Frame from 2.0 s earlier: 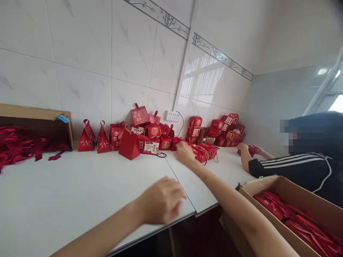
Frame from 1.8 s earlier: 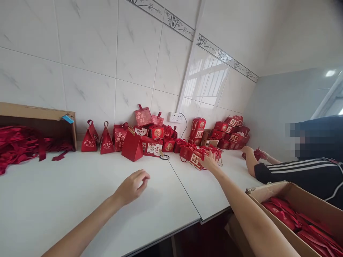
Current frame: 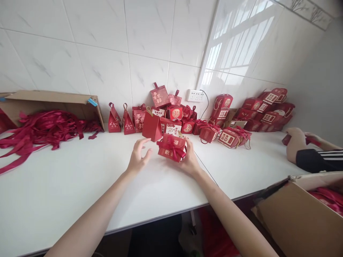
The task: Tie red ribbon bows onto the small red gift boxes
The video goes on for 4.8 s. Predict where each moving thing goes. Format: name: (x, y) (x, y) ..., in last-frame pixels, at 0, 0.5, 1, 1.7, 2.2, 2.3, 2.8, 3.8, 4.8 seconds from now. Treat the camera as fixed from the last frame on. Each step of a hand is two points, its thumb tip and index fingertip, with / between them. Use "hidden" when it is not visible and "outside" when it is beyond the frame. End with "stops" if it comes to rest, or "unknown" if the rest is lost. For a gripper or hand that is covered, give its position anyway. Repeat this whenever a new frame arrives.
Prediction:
red gift box with ribbon bow: (172, 148) (169, 153) (167, 155) (165, 153) (164, 154) (165, 155) (164, 155) (168, 153) (170, 153)
left hand: (152, 150)/(152, 140) (160, 151)/(155, 155) (161, 151)/(157, 156) (161, 149)/(156, 154) (158, 148)/(153, 153) (159, 149)/(154, 154) (157, 150)/(152, 151) (159, 150)/(156, 154) (159, 155)/(158, 157)
right hand: (170, 161)/(182, 138) (167, 164)/(178, 140) (166, 167)/(179, 140) (165, 168)/(158, 169) (168, 175)/(166, 170) (176, 163)/(177, 160) (173, 159)/(177, 164) (182, 149)/(184, 156) (168, 167)/(180, 141)

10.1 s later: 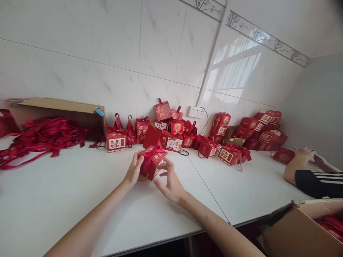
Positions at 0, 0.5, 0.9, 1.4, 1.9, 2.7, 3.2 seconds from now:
red gift box with bow and gold cord: (152, 162) (148, 169) (155, 163) (158, 157) (161, 157) (160, 158) (157, 159)
left hand: (145, 155)/(146, 152) (140, 152)/(142, 156) (141, 152)/(141, 157) (146, 155)/(143, 161) (159, 168)/(155, 173) (143, 153)/(143, 157) (156, 168)/(155, 169)
right hand: (155, 176)/(163, 157) (155, 175)/(164, 151) (157, 173)/(167, 149) (157, 170)/(169, 148) (160, 167)/(174, 146) (161, 168)/(170, 147) (156, 171)/(171, 149)

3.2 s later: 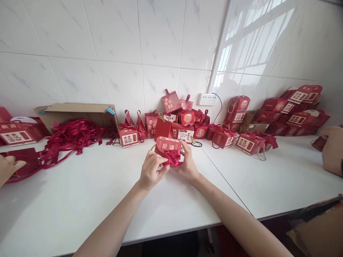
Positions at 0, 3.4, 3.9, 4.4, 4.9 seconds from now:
red gift box with bow and red cord: (223, 138) (223, 138) (223, 138) (210, 139) (190, 140)

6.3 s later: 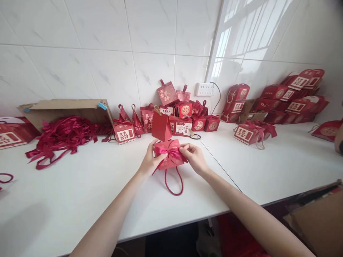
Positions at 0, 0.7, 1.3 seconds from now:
left hand: (166, 152)/(158, 140) (167, 150)/(159, 143) (162, 152)/(162, 152)
right hand: (180, 148)/(184, 154) (177, 158)/(179, 148) (170, 168)/(178, 138)

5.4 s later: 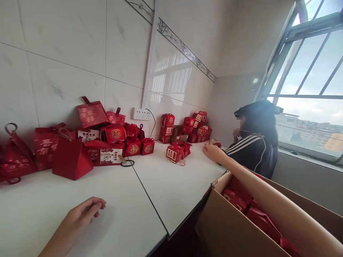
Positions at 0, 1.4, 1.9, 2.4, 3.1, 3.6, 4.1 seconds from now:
red gift box with bow and gold cord: (175, 153) (81, 202) (61, 218) (76, 195) (84, 188) (77, 193) (80, 192)
left hand: (105, 202)/(103, 208) (47, 201)/(57, 192) (28, 206)/(39, 200) (36, 202)/(26, 206) (44, 228)/(34, 240) (40, 204)/(35, 208) (27, 204)/(22, 212)
right hand: (203, 152)/(205, 151) (81, 179)/(94, 168) (53, 227)/(74, 191) (63, 225)/(84, 169) (73, 210)/(96, 165) (63, 219)/(85, 170) (60, 225)/(88, 169)

